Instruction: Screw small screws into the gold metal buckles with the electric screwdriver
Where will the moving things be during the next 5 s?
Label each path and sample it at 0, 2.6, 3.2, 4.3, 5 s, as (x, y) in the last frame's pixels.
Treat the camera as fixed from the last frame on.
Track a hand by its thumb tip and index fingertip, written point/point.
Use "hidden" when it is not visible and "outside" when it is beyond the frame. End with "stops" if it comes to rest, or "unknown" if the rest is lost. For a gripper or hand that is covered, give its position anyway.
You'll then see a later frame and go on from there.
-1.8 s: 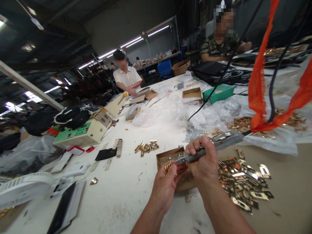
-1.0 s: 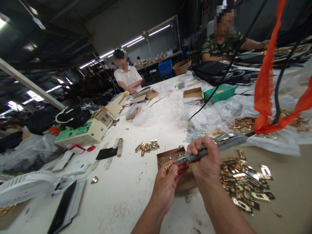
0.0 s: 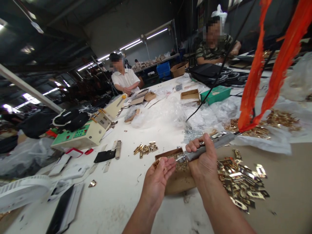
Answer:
grey electric screwdriver: (208, 148) (202, 139) (202, 147) (201, 148) (207, 147)
gold metal buckle: hidden (184, 156) (158, 161) (161, 163) (167, 166)
left hand: (164, 160)/(167, 160) (197, 155)/(194, 149) (163, 159)/(166, 156) (167, 160)/(171, 159) (175, 164)/(181, 163)
right hand: (205, 134)/(202, 143) (194, 134)/(189, 141) (198, 135)/(198, 144) (191, 139)/(195, 148) (202, 135)/(201, 146)

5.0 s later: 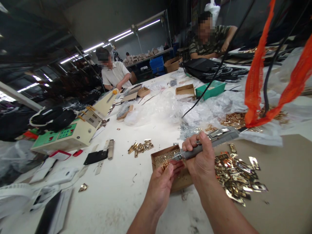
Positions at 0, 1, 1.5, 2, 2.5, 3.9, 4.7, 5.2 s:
grey electric screwdriver: (208, 144) (208, 145) (206, 142) (196, 141) hidden (200, 143) stops
gold metal buckle: (165, 166) (165, 167) (163, 166) (212, 161) hidden hidden hidden hidden
gold metal buckle: hidden hidden hidden hidden (199, 153) (160, 161) stops
left hand: (173, 164)/(179, 161) (174, 164)/(179, 164) (170, 164)/(170, 160) (224, 165)/(218, 155) (213, 152)/(212, 152) (165, 158)/(166, 157) stops
right hand: (202, 132)/(200, 143) (196, 134)/(200, 145) (198, 130)/(197, 140) (192, 127)/(188, 138) unknown

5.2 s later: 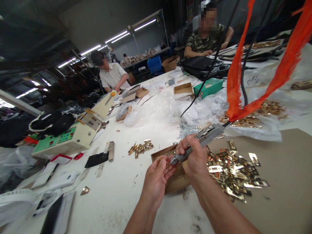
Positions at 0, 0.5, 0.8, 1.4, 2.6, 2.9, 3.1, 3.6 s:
grey electric screwdriver: (198, 144) (202, 143) (204, 143) (201, 144) (197, 139) (196, 138) (195, 138) (200, 136)
left hand: (165, 158)/(167, 158) (169, 162)/(170, 160) (172, 163)/(173, 160) (171, 166)/(172, 162) (239, 174)/(250, 158) (277, 172)/(288, 158) (271, 170)/(276, 155) (202, 152)/(199, 141)
right hand: (187, 136)/(191, 144) (196, 131)/(196, 142) (197, 131)/(197, 141) (190, 136)/(195, 144) unknown

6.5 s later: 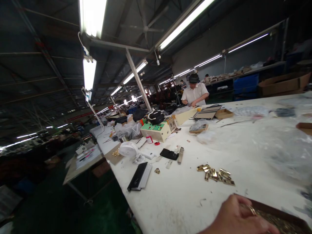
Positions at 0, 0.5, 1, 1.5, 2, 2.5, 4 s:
gold metal buckle: (252, 210) (264, 215) (275, 217) outside outside (290, 229) (274, 206)
left hand: (281, 232)/(252, 207) (288, 233)/(270, 223) (295, 228)/(282, 223) (307, 233)/(293, 226) (306, 233)/(294, 226) (293, 223)/(283, 218) (291, 214)/(272, 203)

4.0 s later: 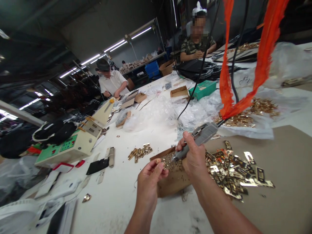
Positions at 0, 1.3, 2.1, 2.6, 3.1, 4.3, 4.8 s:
grey electric screwdriver: (195, 141) (213, 143) (199, 142) (201, 139) (185, 148) hidden (105, 215)
gold metal buckle: (159, 162) (164, 167) (166, 161) hidden hidden hidden hidden
left hand: (163, 163)/(161, 160) (167, 169)/(169, 162) (169, 170)/(176, 165) (208, 171)/(215, 161) (175, 173)/(176, 161) (116, 171)/(121, 166) (111, 169)/(117, 165)
right hand: (185, 132)/(187, 141) (195, 130)/(194, 141) (172, 142)/(176, 149) (184, 130)/(186, 139) (183, 134)/(187, 140) unknown

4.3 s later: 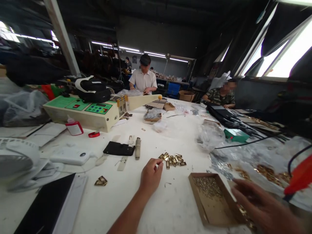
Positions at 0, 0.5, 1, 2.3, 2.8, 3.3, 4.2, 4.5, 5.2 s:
left hand: (161, 164)/(163, 162) (152, 158)/(155, 157) (153, 159)/(155, 158) (155, 160)/(157, 161) (156, 158)/(160, 161) (151, 155)/(154, 158) (154, 157)/(156, 160) (154, 157)/(156, 160) (155, 158)/(159, 159)

